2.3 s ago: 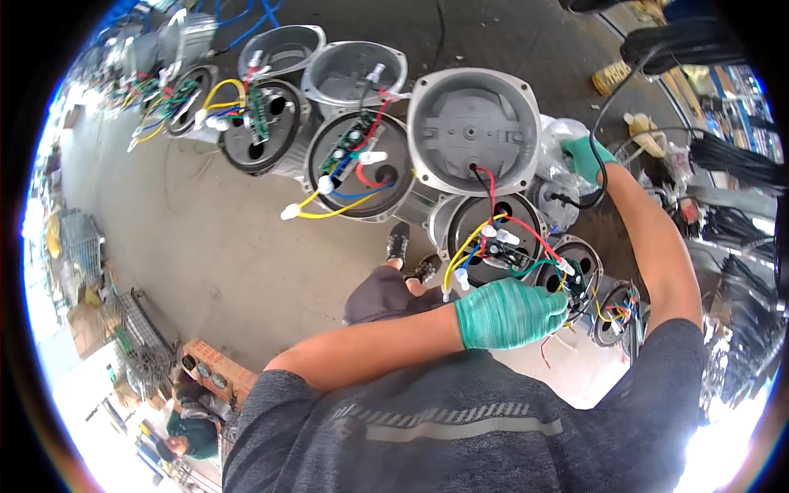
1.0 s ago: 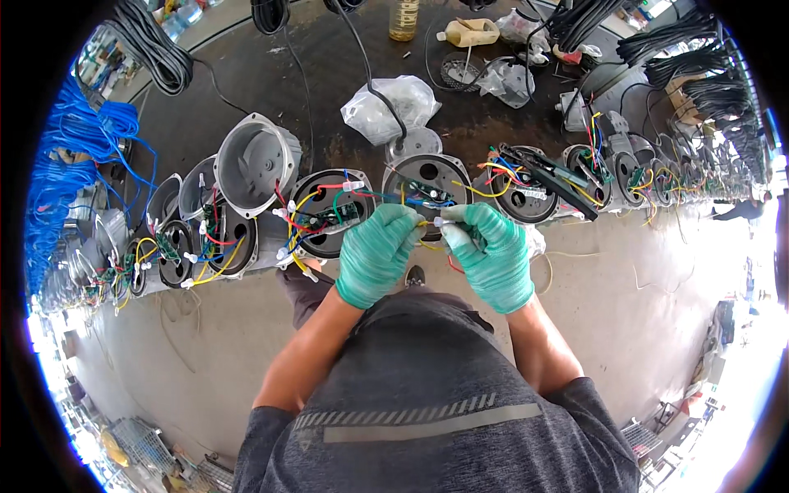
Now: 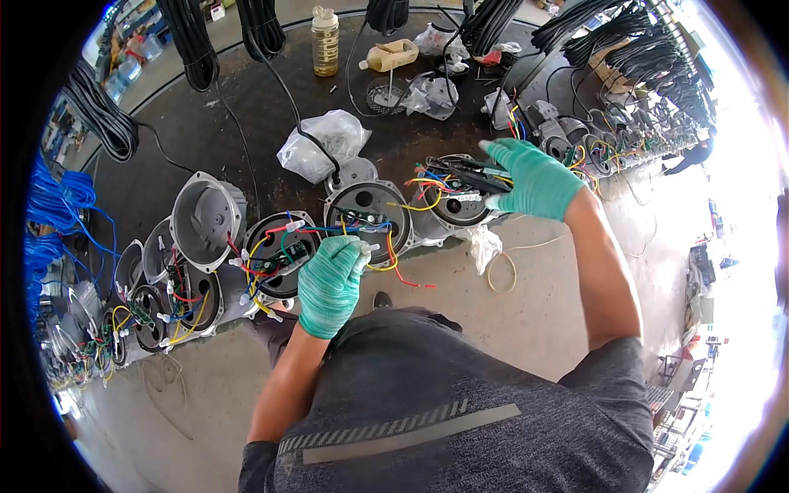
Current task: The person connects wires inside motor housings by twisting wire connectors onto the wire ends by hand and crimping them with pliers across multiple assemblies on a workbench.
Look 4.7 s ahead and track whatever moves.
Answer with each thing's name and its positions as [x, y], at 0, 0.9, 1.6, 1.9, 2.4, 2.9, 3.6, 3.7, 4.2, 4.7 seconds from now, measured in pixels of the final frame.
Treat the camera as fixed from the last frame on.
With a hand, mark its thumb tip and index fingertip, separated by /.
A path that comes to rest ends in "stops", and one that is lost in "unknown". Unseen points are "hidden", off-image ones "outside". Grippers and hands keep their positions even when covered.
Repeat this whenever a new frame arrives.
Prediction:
black-handled crimping pliers: [478, 179] [405, 276] [395, 271] [433, 261] [463, 173] [470, 176] [481, 182] stops
white crimp wire connector: [372, 248] [366, 246] [367, 249] [363, 248] [359, 251] [352, 258] [358, 253] [361, 256] stops
right hand: [489, 194]/[481, 140] [420, 302]/[413, 245] [415, 292]/[399, 251] [449, 277]/[426, 225] [474, 195]/[461, 155] [437, 204]/[429, 157] [383, 221]/[379, 210] [369, 234]/[361, 220] [327, 228]/[324, 218] [375, 205]/[361, 196]

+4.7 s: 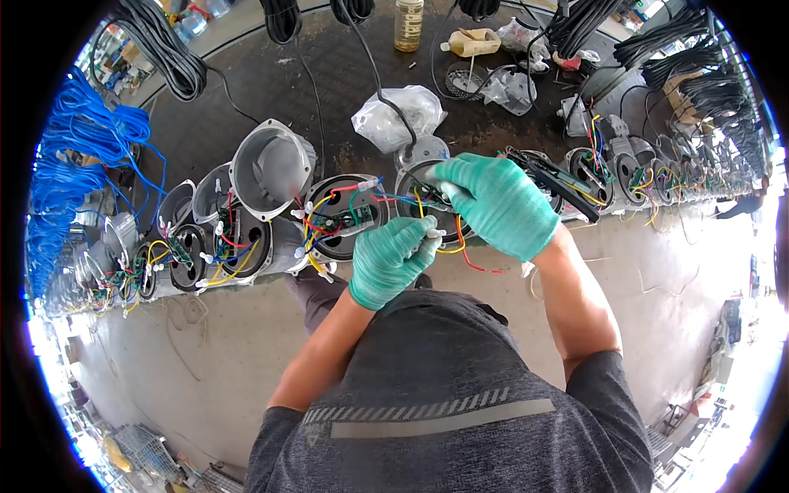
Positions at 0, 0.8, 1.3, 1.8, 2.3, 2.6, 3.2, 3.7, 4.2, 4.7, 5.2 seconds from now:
white crimp wire connector: [435, 233] [434, 232] [433, 231] [444, 214] [460, 194] stops
left hand: [435, 238]/[434, 222] [431, 239]/[427, 225] [432, 241]/[430, 229] [433, 241]/[426, 216] [426, 236]/[419, 201] [426, 235]/[421, 199] [413, 233]/[402, 187] [485, 244]/[497, 207] [491, 194]/[496, 201] [517, 208]/[528, 234] [527, 224]/[530, 226]
right hand: [452, 183]/[440, 172] [414, 199]/[414, 184] [402, 191]/[394, 183] [506, 215]/[484, 222] [514, 243]/[508, 216] [461, 225]/[458, 205] [489, 203]/[484, 197] [501, 231]/[503, 220] [504, 205]/[505, 205] [512, 250]/[505, 239] [507, 251]/[510, 247]

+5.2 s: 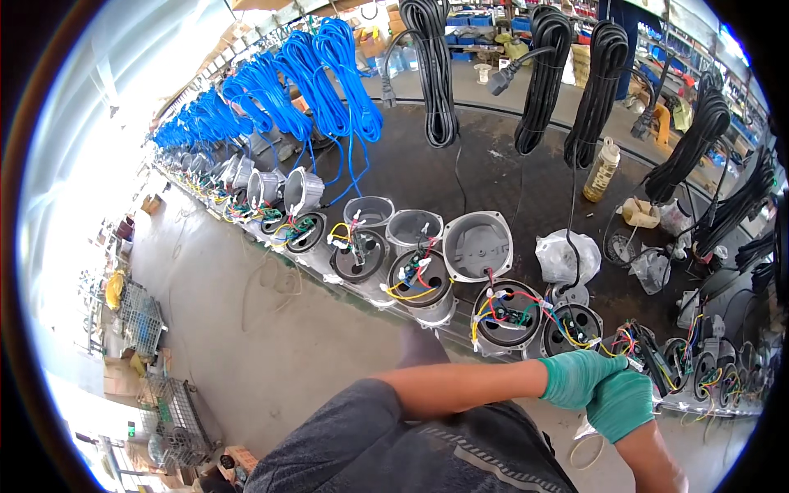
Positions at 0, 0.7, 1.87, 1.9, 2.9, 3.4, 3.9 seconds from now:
left hand: [620, 378]/[619, 382] [606, 375]/[619, 362] [586, 372]/[608, 347] [585, 373]/[608, 346] [540, 340]/[550, 324] [542, 281]/[535, 270] [563, 331]/[568, 322]
right hand: [594, 394]/[597, 392] [619, 373]/[626, 367] [627, 417]/[631, 419] [624, 416]/[628, 419] [605, 376]/[608, 375] [604, 379]/[606, 377] [610, 374]/[613, 371]

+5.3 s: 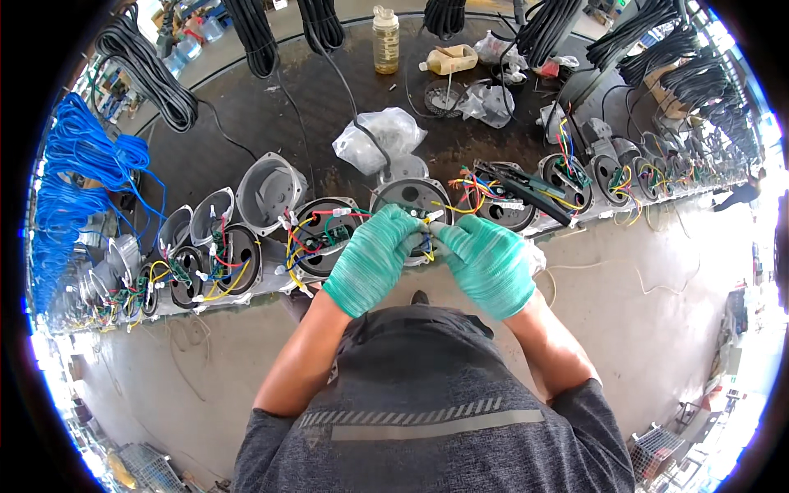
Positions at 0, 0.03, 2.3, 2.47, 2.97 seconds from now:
small green circuit board with colored wires: [419, 219] [419, 218] [401, 216] [402, 213] [409, 214]
left hand: [416, 240]/[420, 229] [416, 240]/[420, 229] [400, 256]/[405, 245] [401, 253]/[406, 244] [407, 253]/[410, 239]
right hand: [444, 245]/[439, 233] [443, 244]/[439, 232] [422, 267]/[418, 248] [415, 248]/[417, 250] [432, 262]/[419, 245]

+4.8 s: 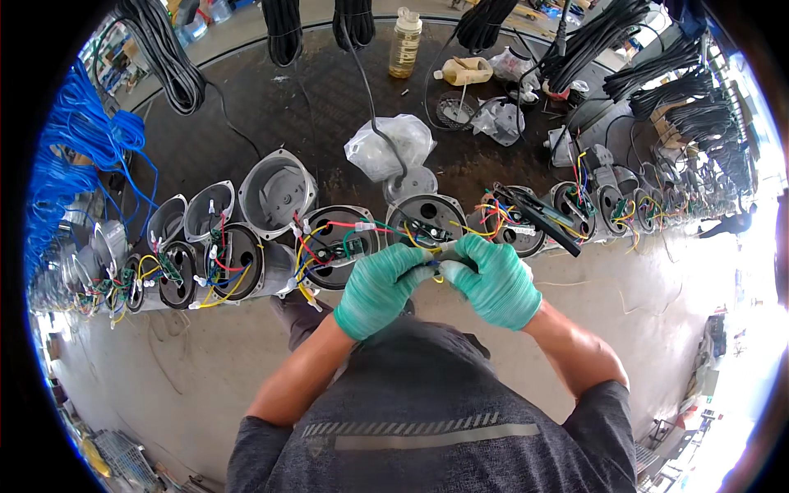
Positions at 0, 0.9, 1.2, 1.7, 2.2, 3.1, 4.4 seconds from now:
black-handled crimping pliers: [541, 219] [541, 219] [541, 219] [541, 219] [541, 219] [541, 219] [454, 296]
white crimp wire connector: hidden hidden hidden hidden [472, 257] [428, 269] [432, 268]
left hand: [429, 271]/[427, 255] [430, 288]/[439, 275] [432, 293]/[444, 275] [432, 283]/[434, 265] [425, 277]/[423, 263] [416, 272]/[421, 262] [418, 279]/[420, 263]
right hand: [445, 270]/[449, 261] [410, 151]/[405, 149] [407, 152]/[400, 149] [434, 138]/[429, 132] [486, 264]/[481, 250] [461, 272]/[474, 238] [462, 326]/[465, 265]

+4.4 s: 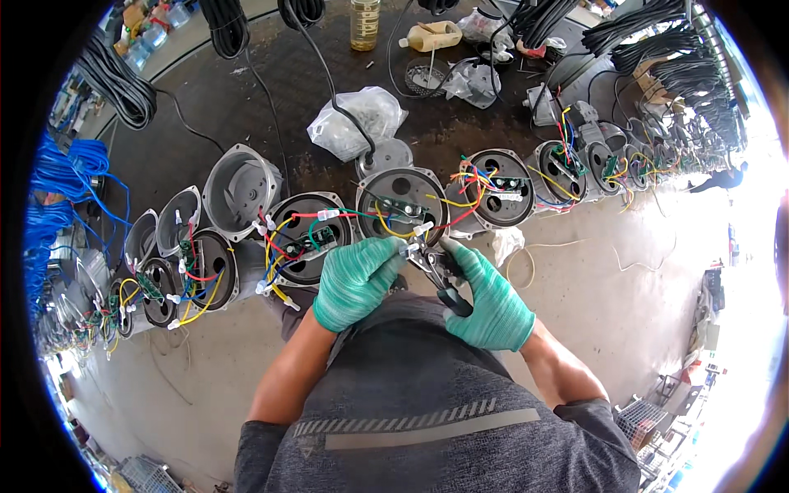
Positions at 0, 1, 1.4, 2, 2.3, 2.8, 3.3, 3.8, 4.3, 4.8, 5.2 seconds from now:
black-handled crimping pliers: [439, 276] [527, 169] [506, 171] [532, 182] stops
white crimp wire connector: [412, 249] [400, 256] [393, 259] [395, 255] hidden hidden hidden hidden hidden hidden hidden
left hand: [398, 262]/[398, 245] [402, 268]/[401, 246] [409, 265]/[399, 250] [397, 259]/[394, 244] [404, 265]/[393, 251] [392, 254]/[394, 220] [392, 256]/[390, 237] [398, 257]/[392, 242] [385, 242]/[390, 216] [381, 232]/[383, 223] [391, 236]/[391, 229]
right hand: [451, 308]/[447, 241] [544, 201]/[523, 138] [523, 201]/[499, 148] [417, 278]/[406, 252] [417, 274]/[408, 255] [432, 190]/[421, 177] [367, 220]/[366, 211] [381, 209]/[390, 193] [415, 240]/[417, 235] [423, 215]/[414, 229] [474, 215]/[483, 212]

